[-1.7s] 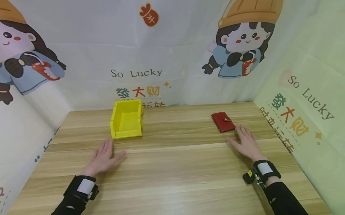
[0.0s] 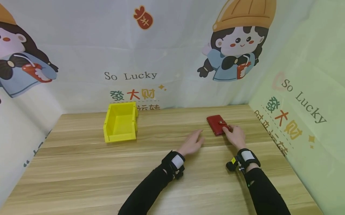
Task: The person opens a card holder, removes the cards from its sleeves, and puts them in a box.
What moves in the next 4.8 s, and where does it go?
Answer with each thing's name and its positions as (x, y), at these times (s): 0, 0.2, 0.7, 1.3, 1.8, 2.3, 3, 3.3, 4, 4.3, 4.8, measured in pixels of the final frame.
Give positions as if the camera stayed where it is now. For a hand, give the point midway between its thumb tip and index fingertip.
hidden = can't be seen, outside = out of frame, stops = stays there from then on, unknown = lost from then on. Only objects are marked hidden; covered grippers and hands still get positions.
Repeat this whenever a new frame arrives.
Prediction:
red card holder: (218, 125) (218, 125) (217, 125) (216, 126) (216, 129) (211, 137) (195, 145) (189, 146) (170, 150) (168, 151) (167, 154)
left hand: (196, 132) (200, 131) (205, 131) (208, 133) (207, 137) (199, 146) (184, 153) (178, 154) (156, 146) stops
right hand: (218, 125) (218, 125) (218, 124) (217, 126) (216, 130) (210, 140) (196, 146) (190, 149) (173, 151) (171, 152) (170, 156)

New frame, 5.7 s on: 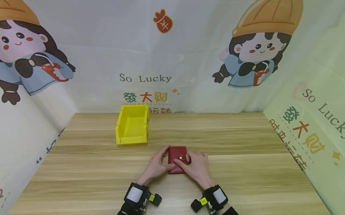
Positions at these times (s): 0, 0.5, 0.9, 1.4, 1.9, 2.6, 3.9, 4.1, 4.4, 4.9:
right hand: (177, 158) (176, 157) (177, 156) (178, 156) (179, 155) (183, 153) (194, 155) (191, 153) (185, 152) (182, 156)

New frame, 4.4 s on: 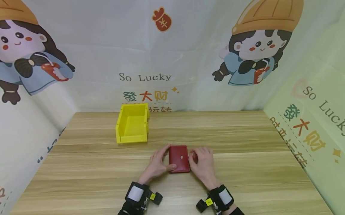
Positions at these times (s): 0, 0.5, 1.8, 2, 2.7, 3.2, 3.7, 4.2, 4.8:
red card holder: (179, 159) (179, 159) (179, 159) (178, 158) (174, 158) (170, 159) stops
left hand: (170, 152) (169, 152) (170, 154) (169, 153) (160, 145) (154, 147) (150, 149) (162, 154) (166, 155)
right hand: (185, 150) (182, 154) (182, 154) (180, 154) stops

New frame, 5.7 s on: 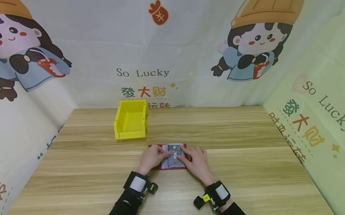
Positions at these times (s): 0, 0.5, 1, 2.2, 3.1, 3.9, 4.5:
black VIP card: (175, 156) (174, 156) (171, 156) (163, 155) (152, 145) (134, 122) (134, 121)
left hand: (165, 152) (164, 152) (161, 152) (155, 150) (145, 140) (128, 116) (130, 117)

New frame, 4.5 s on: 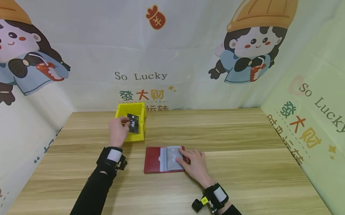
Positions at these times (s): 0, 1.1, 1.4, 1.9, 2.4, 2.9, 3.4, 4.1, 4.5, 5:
black VIP card: (133, 124) (136, 127) (137, 127) (141, 128) (144, 129) stops
yellow plastic bin: (129, 122) (129, 122) (130, 122) (135, 123) (138, 123) stops
left hand: (128, 119) (134, 127) (136, 131) (141, 132) (143, 133) (144, 129) (162, 157) (163, 158) (163, 158) (161, 155)

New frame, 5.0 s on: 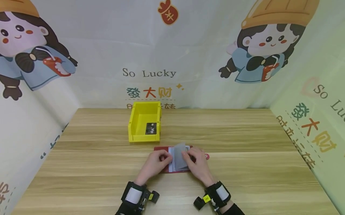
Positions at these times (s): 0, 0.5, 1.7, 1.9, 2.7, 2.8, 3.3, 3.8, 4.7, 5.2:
black VIP card: hidden (182, 159) (182, 159) (182, 159) (181, 159) (181, 159) (181, 159) (181, 159) (178, 158) (175, 158)
left hand: (168, 155) (165, 149) (157, 149) (160, 151) (170, 151) (171, 152) (171, 152) (170, 152) (170, 153) (167, 152)

